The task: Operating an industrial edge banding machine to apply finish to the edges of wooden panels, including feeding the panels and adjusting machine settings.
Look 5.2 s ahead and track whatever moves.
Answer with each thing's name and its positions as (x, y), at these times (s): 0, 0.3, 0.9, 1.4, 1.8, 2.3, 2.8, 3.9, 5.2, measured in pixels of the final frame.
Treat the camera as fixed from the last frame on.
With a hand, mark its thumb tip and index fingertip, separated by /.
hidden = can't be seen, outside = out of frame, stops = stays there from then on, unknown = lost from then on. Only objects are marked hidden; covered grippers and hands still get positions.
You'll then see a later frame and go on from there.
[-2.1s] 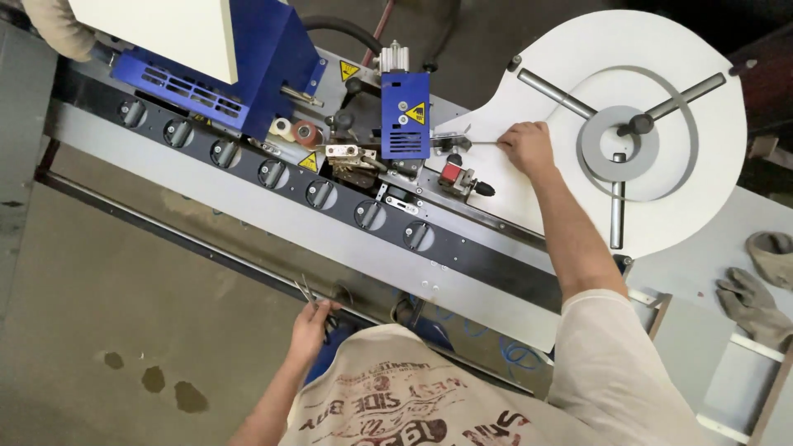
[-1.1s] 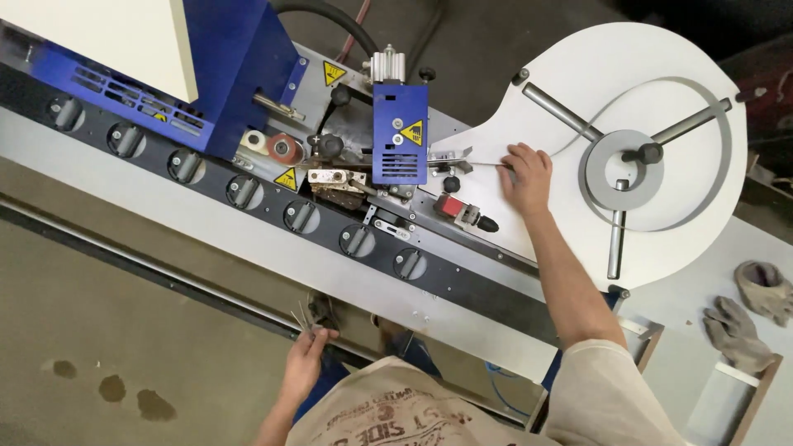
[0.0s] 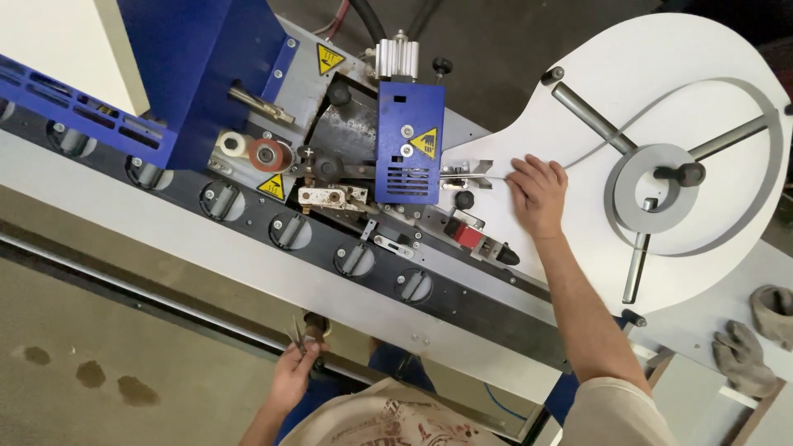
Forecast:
grey edge banding strip coil: (612, 136) (613, 137) (578, 196) (578, 196) (578, 196) hidden hidden hidden hidden
black-handled scissors: (305, 342) (304, 340) outside outside outside outside outside stops
short edge banding offcut: hidden hidden (303, 369) outside outside hidden hidden (445, 323) hidden
left hand: (314, 345)/(328, 348) (315, 344)/(328, 347) (336, 380)/(354, 376) outside outside outside outside (454, 332)/(443, 327) outside
right hand: (510, 176)/(507, 176) (509, 176)/(508, 175) (525, 301)/(530, 291) outside outside outside outside outside outside

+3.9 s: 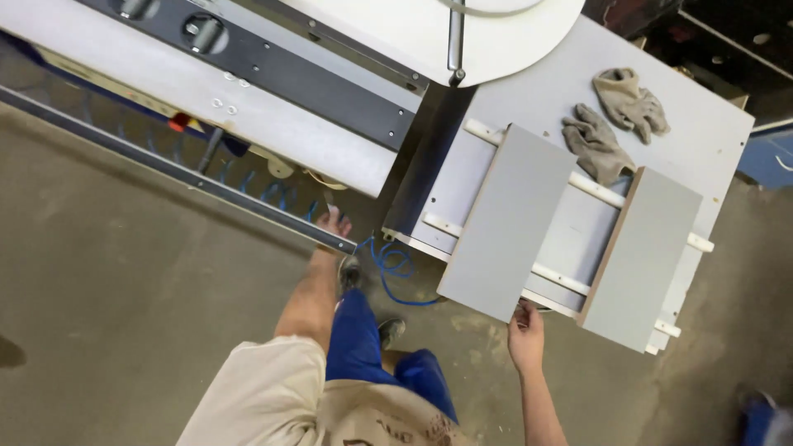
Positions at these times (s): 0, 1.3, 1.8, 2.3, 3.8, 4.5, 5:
white compartment drawer: (533, 301) (511, 347) (502, 357) (502, 357) (497, 395) (500, 363) (512, 350)
teal plastic tool: (561, 386) (561, 386) (561, 382) (559, 410) (573, 386) stops
left hand: (336, 207)/(331, 211) (426, 376)/(418, 372) (407, 384)/(408, 392) (402, 409)/(400, 413) (393, 437)/(391, 437) (416, 377)/(413, 378) (392, 415)/(377, 409)
right hand: (512, 314)/(521, 303) (481, 417)/(492, 395) (545, 401)/(549, 385) (534, 423)/(533, 416) outside (489, 445)/(493, 416) (505, 409)/(512, 378)

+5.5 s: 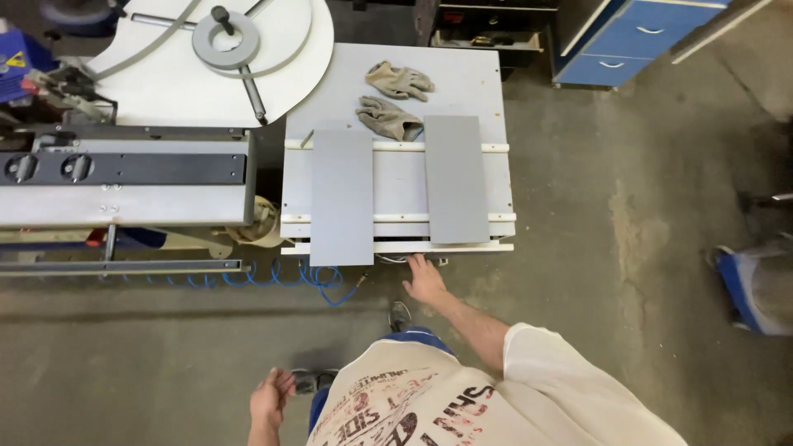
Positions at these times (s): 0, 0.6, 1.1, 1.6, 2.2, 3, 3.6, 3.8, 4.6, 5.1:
white compartment drawer: (399, 243) (340, 252) stops
left hand: (275, 367)/(283, 369) outside outside outside outside outside outside outside outside outside
right hand: (404, 282)/(409, 256) (346, 335)/(353, 337) (168, 309)/(180, 308) outside outside outside outside outside outside outside

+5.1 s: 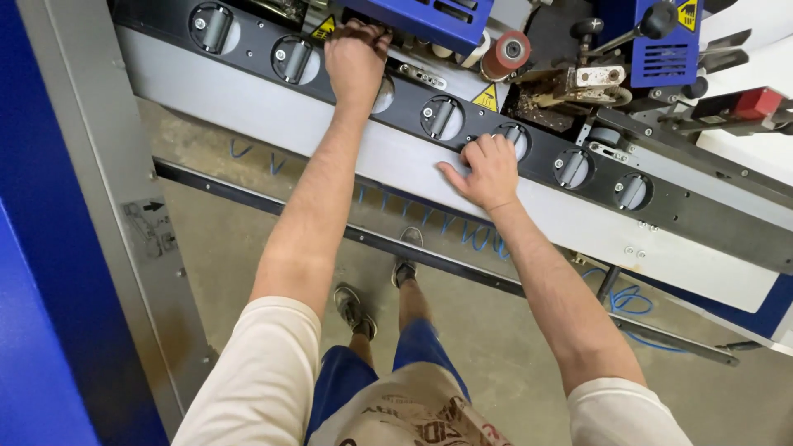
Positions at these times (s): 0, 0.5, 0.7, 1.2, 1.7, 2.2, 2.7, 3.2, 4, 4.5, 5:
long blue hinged machine cover: (62, 248) (62, 248) (62, 248) (62, 248) (62, 248) (62, 248) (62, 248) (210, 331) (397, 436) (421, 231) (446, 163)
left hand: (385, 39)/(381, 34) (389, 39)/(385, 38) (388, 43)/(385, 40) (374, 64)/(373, 58) (387, 85)/(377, 91) (350, 330)/(343, 320) outside/(344, 440) unknown
right hand: (440, 162)/(469, 161) (440, 161)/(470, 160) (439, 161)/(470, 160) (440, 160)/(469, 158) (440, 158)/(468, 157) (420, 203)/(427, 199) (412, 360)/(421, 382) (549, 371)/(542, 367) outside outside outside

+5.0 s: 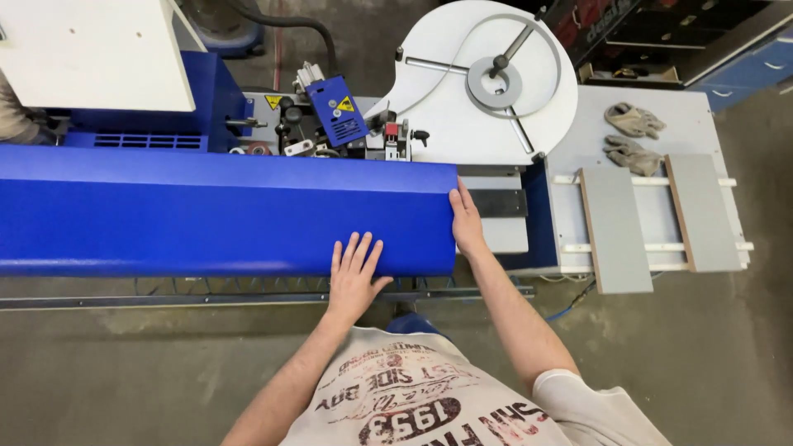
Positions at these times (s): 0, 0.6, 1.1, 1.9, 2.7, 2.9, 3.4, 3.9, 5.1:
left hand: (390, 279)/(383, 242) (379, 259)/(367, 228) (114, 355)/(95, 349) outside outside outside outside outside outside
right hand: (450, 188)/(453, 175) (422, 153)/(429, 130) (49, 191)/(68, 194) outside outside outside outside outside outside

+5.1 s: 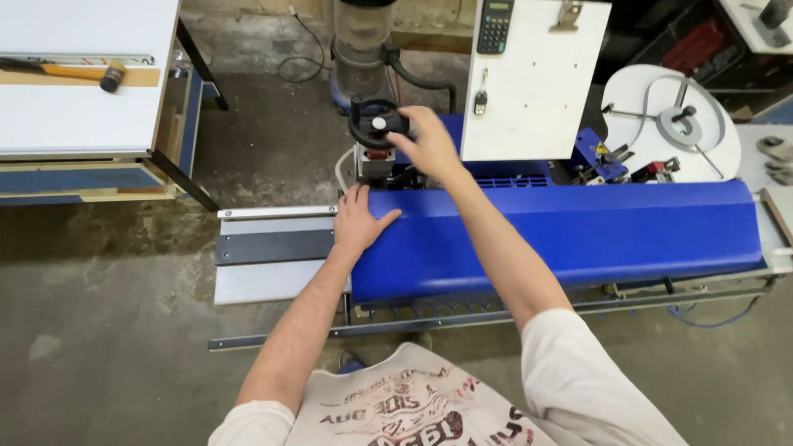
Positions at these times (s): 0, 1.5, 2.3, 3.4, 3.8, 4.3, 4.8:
left hand: (399, 212)/(367, 187) (653, 282)/(669, 239) (726, 269)/(751, 222) (714, 278)/(743, 225) (714, 279)/(743, 225) (717, 276)/(748, 223) (719, 276)/(751, 222)
right hand: (390, 134)/(399, 109) (792, 258)/(775, 264) (707, 170)/(684, 157) (701, 158)/(684, 183) (729, 141)/(698, 139) (712, 179)/(691, 166) (689, 174)/(678, 168)

